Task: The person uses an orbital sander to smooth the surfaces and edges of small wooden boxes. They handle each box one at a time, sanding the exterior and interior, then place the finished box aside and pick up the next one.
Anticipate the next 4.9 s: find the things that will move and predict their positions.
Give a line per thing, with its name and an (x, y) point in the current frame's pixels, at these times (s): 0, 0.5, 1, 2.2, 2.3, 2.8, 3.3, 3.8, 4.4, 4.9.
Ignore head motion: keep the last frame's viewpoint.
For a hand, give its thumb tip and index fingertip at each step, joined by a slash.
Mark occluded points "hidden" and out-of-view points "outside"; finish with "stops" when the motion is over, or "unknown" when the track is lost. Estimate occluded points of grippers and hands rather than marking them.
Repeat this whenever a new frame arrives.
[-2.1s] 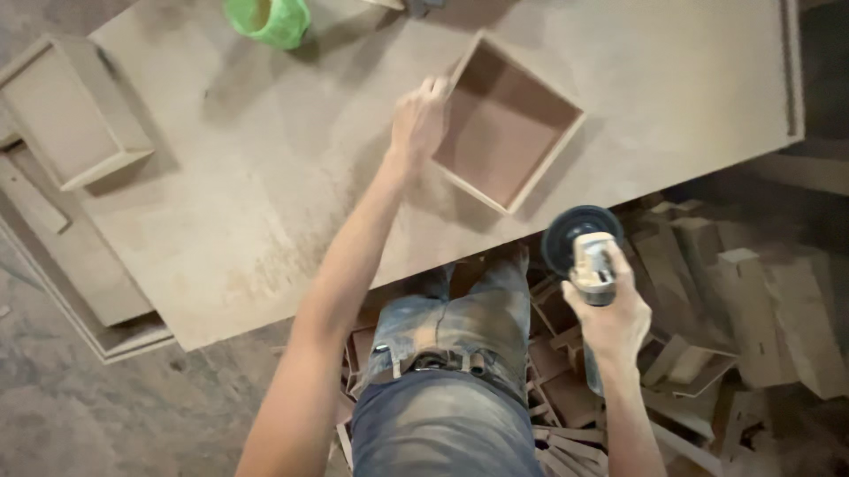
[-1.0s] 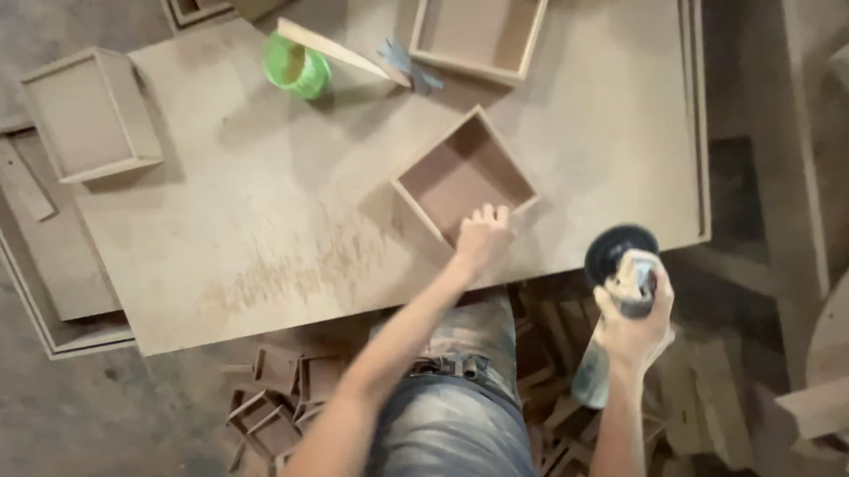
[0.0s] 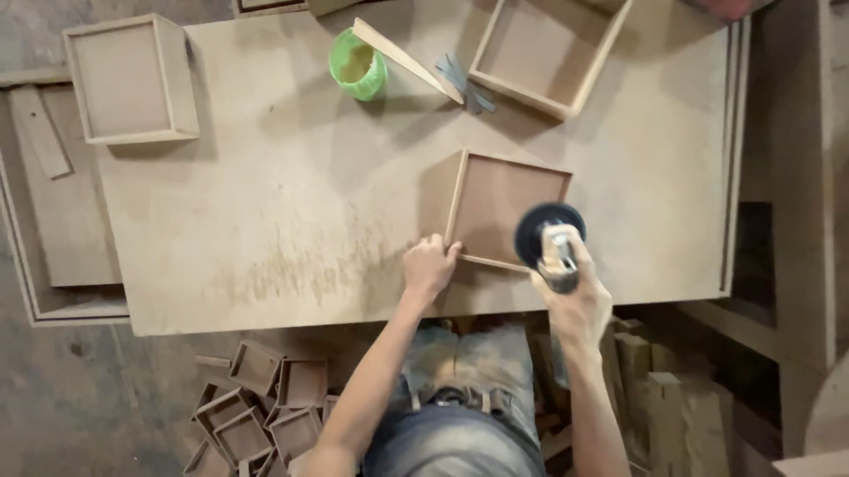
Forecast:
handheld sander with black disc: (556, 254) (488, 166) (584, 182) (559, 200) (539, 171) (599, 176) (626, 270) (618, 277) (495, 181) (591, 214)
small square wooden box: (508, 215) (518, 211) (514, 210) (541, 210) (541, 209) (529, 210) (536, 204) (503, 219) (508, 228) (504, 228)
left hand: (455, 243)/(439, 249) (462, 235)/(450, 246) (464, 235)/(451, 247) (490, 233)/(477, 235) (489, 232)/(475, 238) (478, 232)/(466, 240) (492, 213)/(474, 187) (448, 231)/(445, 234) (458, 243)/(449, 253) (456, 241)/(446, 253)
right hand: (534, 274)/(575, 231) (475, 194)/(493, 140) (559, 206)/(602, 158) (537, 223)/(574, 180) (522, 197)/(552, 147) (578, 198)/(616, 153) (598, 282)/(648, 257) (592, 291)/(638, 264) (484, 210)/(496, 160) (571, 236)/(605, 193)

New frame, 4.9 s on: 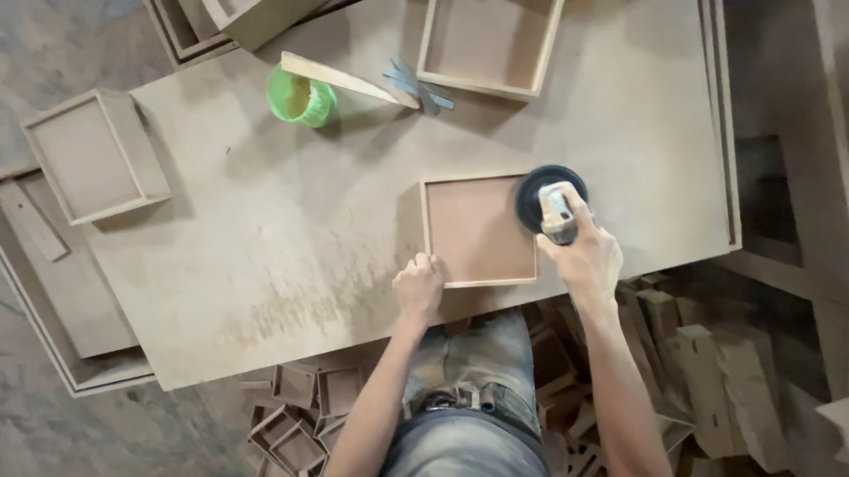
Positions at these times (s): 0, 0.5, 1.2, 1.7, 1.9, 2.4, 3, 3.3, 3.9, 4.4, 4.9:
handheld sander with black disc: (556, 212) (590, 301) (493, 202) (597, 256) (654, 307) (684, 407) (690, 393) (702, 382) (722, 308) (638, 267) (622, 253)
small square wooden box: (480, 231) (482, 222) (520, 245) (512, 245) (517, 246) (501, 246) outside outside outside hidden hidden
small wooden box with pale bottom: (259, 16) (259, 16) (259, 16) (259, 16) (259, 16) (259, 16) (259, 16) (259, 16) (259, 16) (259, 16) outside
left hand: (433, 254)/(426, 266) (441, 179)/(435, 180) (458, 250)/(451, 256) (456, 249)/(448, 256) (463, 259)/(455, 253) (485, 291)/(494, 284) outside outside (472, 182)/(464, 176) outside outside
right hand: (539, 238)/(567, 188) (567, 316)/(614, 283) (482, 231)/(495, 181) (575, 277)/(614, 236) (622, 314)/(678, 289) (651, 408)/(717, 402) (658, 392)/(718, 394) (668, 383)/(732, 384) (685, 320)/(757, 297) (621, 259)/(652, 233) (598, 231)/(666, 207)

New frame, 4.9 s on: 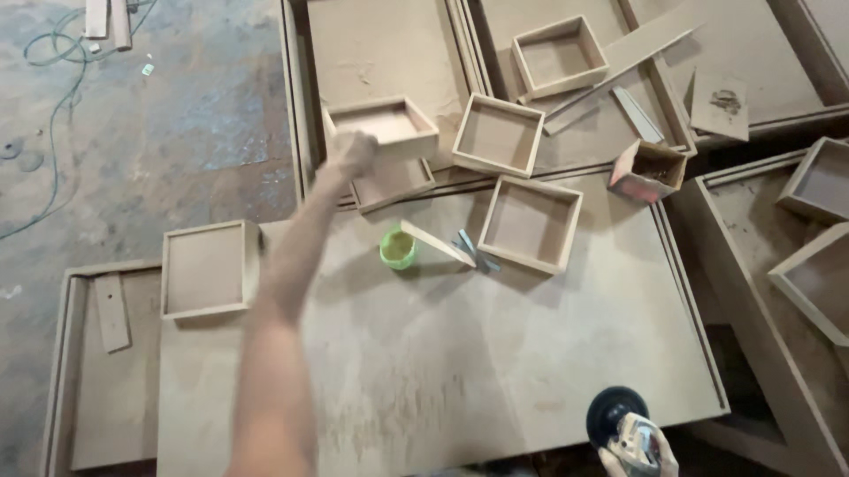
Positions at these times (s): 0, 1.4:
handheld sander with black disc: (630, 435) (621, 402)
small wooden box with pale bottom: (382, 133) (484, 401)
left hand: (367, 155)/(368, 158) (452, 338)/(445, 343)
right hand: (607, 413)/(653, 396) (601, 412)/(646, 380)

